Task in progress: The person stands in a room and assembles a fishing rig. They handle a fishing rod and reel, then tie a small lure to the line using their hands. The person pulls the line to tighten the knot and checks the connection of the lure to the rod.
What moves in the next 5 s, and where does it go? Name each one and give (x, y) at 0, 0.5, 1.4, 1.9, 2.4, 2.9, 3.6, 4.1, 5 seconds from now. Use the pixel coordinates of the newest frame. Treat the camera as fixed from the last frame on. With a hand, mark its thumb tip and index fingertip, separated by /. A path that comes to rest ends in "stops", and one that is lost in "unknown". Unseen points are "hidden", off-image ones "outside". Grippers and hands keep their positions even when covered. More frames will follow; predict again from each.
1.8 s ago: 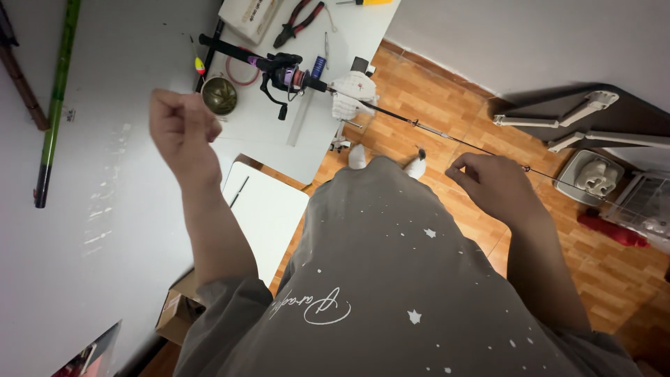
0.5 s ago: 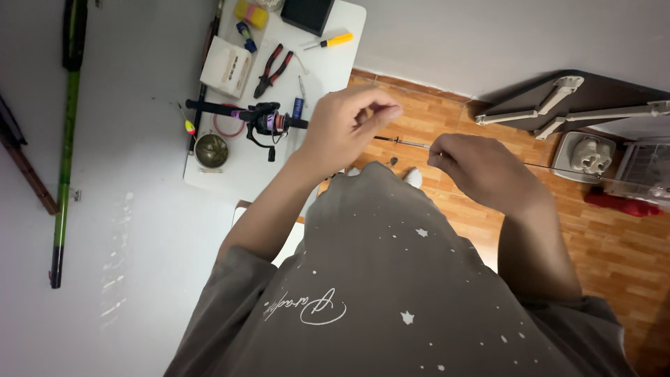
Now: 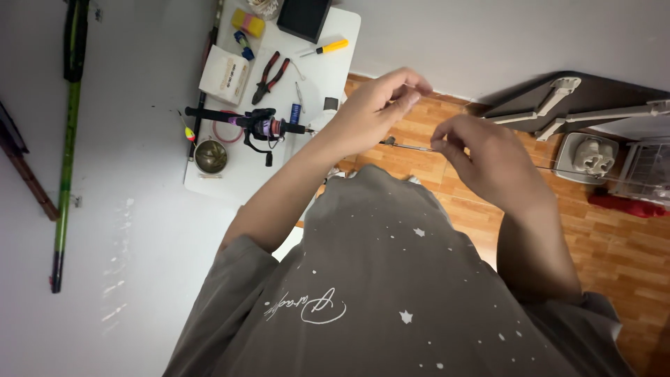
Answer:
thin clear fishing line: (427, 120) (426, 98) (400, 91) (418, 110) (421, 106) (420, 111) (433, 112) (431, 115) (420, 115)
left hand: (422, 97)/(431, 96) (424, 87)/(428, 64) (383, 90)/(380, 90) (417, 126)/(417, 123) (419, 122)/(422, 122) (419, 113)/(425, 113) (411, 113)/(410, 115) (410, 113)/(409, 112) (406, 114)/(402, 114)
right hand: (435, 149)/(440, 141) (421, 124)/(430, 97) (432, 98)/(437, 74) (426, 108)/(416, 90) (436, 101)/(433, 91) (422, 129)/(427, 117) (444, 116)/(456, 117) (445, 127)/(455, 124) (433, 112)/(436, 111)

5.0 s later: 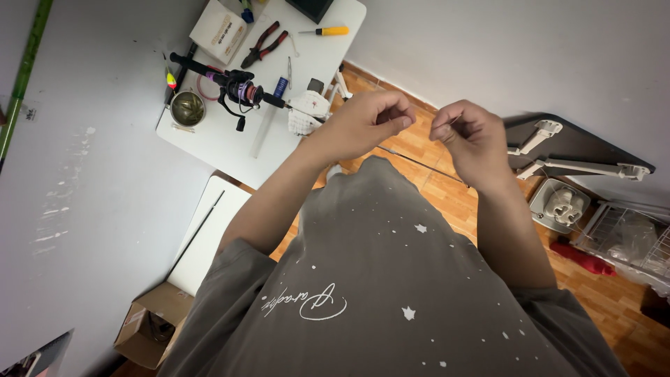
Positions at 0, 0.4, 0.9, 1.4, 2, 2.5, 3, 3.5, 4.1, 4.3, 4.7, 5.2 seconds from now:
small dark fishing lure weight: hidden (391, 139) hidden hidden hidden (379, 143) (378, 146) (377, 149) (375, 142) stops
thin clear fishing line: (421, 128) (428, 127) (429, 125) (428, 125) (430, 133) (418, 135) (422, 128) (405, 137) (413, 140) (410, 136) (424, 127) (446, 126)
left hand: (409, 123)/(404, 122) (406, 122)/(407, 121) (388, 125)/(390, 123) (392, 123)/(391, 122) (381, 132)/(378, 131) (390, 128)/(386, 128) (374, 131)/(408, 105) (390, 136)/(416, 118) (381, 143)/(383, 138) (376, 133)/(373, 130) (380, 114)/(384, 114) (384, 109)/(384, 109)
right hand: (434, 128)/(437, 128) (445, 122)/(450, 123) (467, 108)/(471, 113) (466, 124)/(462, 124) (492, 123)/(495, 128) (454, 132)/(459, 130) (450, 126)/(454, 121) (418, 135)/(417, 135) (452, 127)/(448, 130) (455, 124)/(455, 129) (466, 135)/(466, 140) (500, 140)/(506, 143)

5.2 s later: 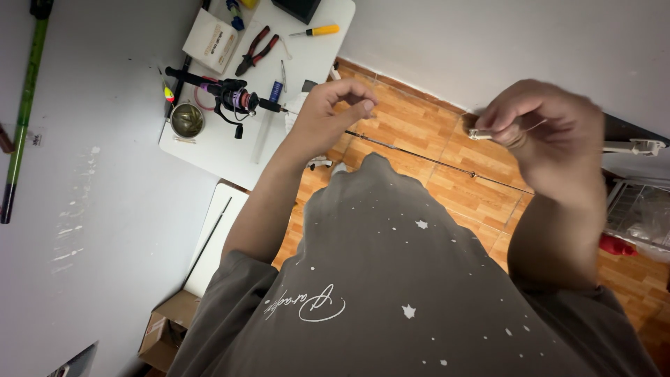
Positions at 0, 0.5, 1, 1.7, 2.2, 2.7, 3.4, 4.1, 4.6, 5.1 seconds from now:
small dark fishing lure weight: (365, 136) (367, 139) (370, 141) (376, 136) (379, 130) (383, 124) (368, 118) (384, 115) (394, 129) (411, 131)
thin clear fishing line: (434, 117) (423, 123) (409, 99) (398, 107) (415, 93) (431, 95) (475, 115) (440, 115) (430, 99) (410, 107)
left hand: (372, 106)/(372, 106) (391, 113)/(396, 111) (401, 117)/(406, 103) (404, 111)/(408, 74) (391, 107)/(401, 77) (375, 111)/(386, 80) (359, 118)/(354, 115) (383, 102)/(382, 101) (413, 102)/(418, 91) (418, 112)/(426, 98)
right hand: (489, 128)/(495, 130) (464, 111)/(468, 117) (419, 100)/(421, 97) (401, 108)/(403, 104) (437, 94)/(438, 93) (478, 95)/(477, 96) (540, 91)/(539, 99) (498, 115)/(500, 115) (440, 113)/(441, 110) (413, 107)/(415, 106)

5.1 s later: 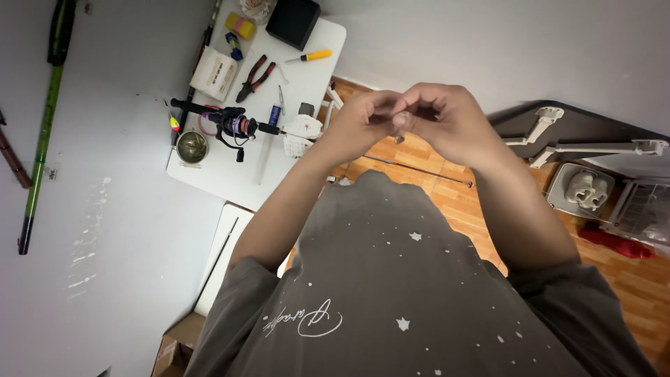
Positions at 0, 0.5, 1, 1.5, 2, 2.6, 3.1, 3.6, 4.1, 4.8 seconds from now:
small dark fishing lure weight: (399, 138) (396, 145) (408, 154) (413, 152) (418, 150) (420, 150) (419, 143) (412, 149) (414, 151) (408, 143)
thin clear fishing line: (396, 115) (399, 96) (431, 97) (436, 102) (426, 114) (419, 122) (423, 119) (420, 117) (423, 114) (429, 105)
left hand: (404, 119)/(411, 106) (409, 131)/(419, 107) (413, 137)/(424, 95) (415, 139)/(427, 97) (411, 131)/(424, 93) (407, 130)/(421, 88) (406, 135)/(420, 94) (406, 132)/(419, 113) (409, 132)/(419, 121) (398, 123)/(408, 112)
right hand: (398, 115)/(399, 114) (402, 98)/(406, 95) (439, 76)/(439, 78) (449, 82)/(450, 88) (509, 76)/(522, 62) (425, 125)/(424, 116) (428, 118)/(433, 116) (423, 114)/(427, 109) (425, 110)/(427, 105) (453, 97)/(450, 93)

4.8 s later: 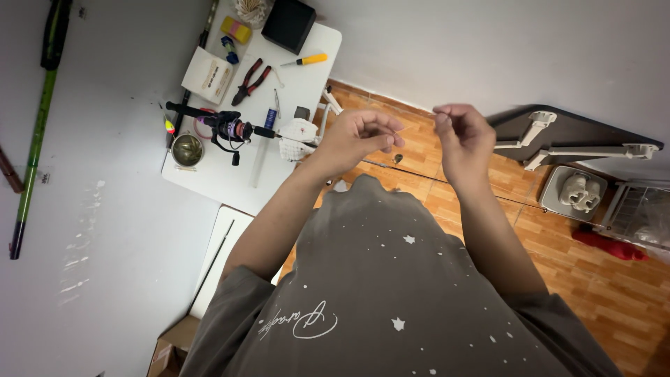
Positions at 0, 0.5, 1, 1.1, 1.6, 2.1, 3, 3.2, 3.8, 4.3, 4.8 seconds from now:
thin clear fishing line: (419, 121) (408, 131) (407, 131) (409, 123) (404, 120) (403, 113) (401, 122) (402, 122) (413, 118) (411, 119) (410, 134)
left hand: (388, 139)/(398, 129) (391, 137)/(397, 130) (392, 138)/(399, 129) (392, 138)/(399, 127) (389, 142)/(403, 121) (391, 139)/(402, 124) (398, 139)/(408, 123) (397, 140)/(408, 120) (396, 137)/(407, 112) (396, 138)/(404, 105) (398, 145)/(407, 107)
right hand: (442, 114)/(439, 110) (414, 128)/(416, 123) (413, 133)/(416, 128) (417, 121)/(421, 118) (407, 115)/(405, 113) (419, 104)/(403, 96) (402, 119)/(406, 112) (403, 118)/(405, 111) (424, 109)/(420, 112) (423, 112)/(420, 116) (421, 126)/(419, 127)

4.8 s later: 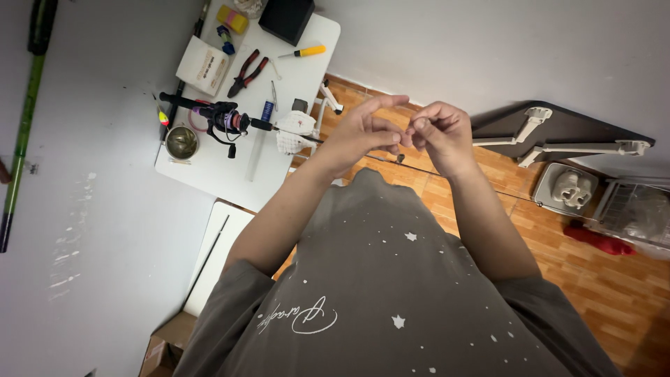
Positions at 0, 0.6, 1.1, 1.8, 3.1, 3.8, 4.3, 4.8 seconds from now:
thin clear fishing line: (408, 128) (405, 128) (401, 140) (398, 141) (414, 138) (424, 133) (424, 128) (423, 125)
left hand: (397, 138)/(406, 100) (395, 129)/(404, 99) (391, 128)/(401, 104) (390, 129)/(396, 105) (402, 143)/(406, 143) (423, 139)/(422, 132) (423, 133)/(426, 119) (419, 131)/(422, 124)
right hand: (419, 120)/(417, 121) (405, 129)/(409, 126) (398, 146)/(405, 140) (399, 151)/(403, 144) (423, 137)/(427, 135) (425, 132)/(430, 130) stops

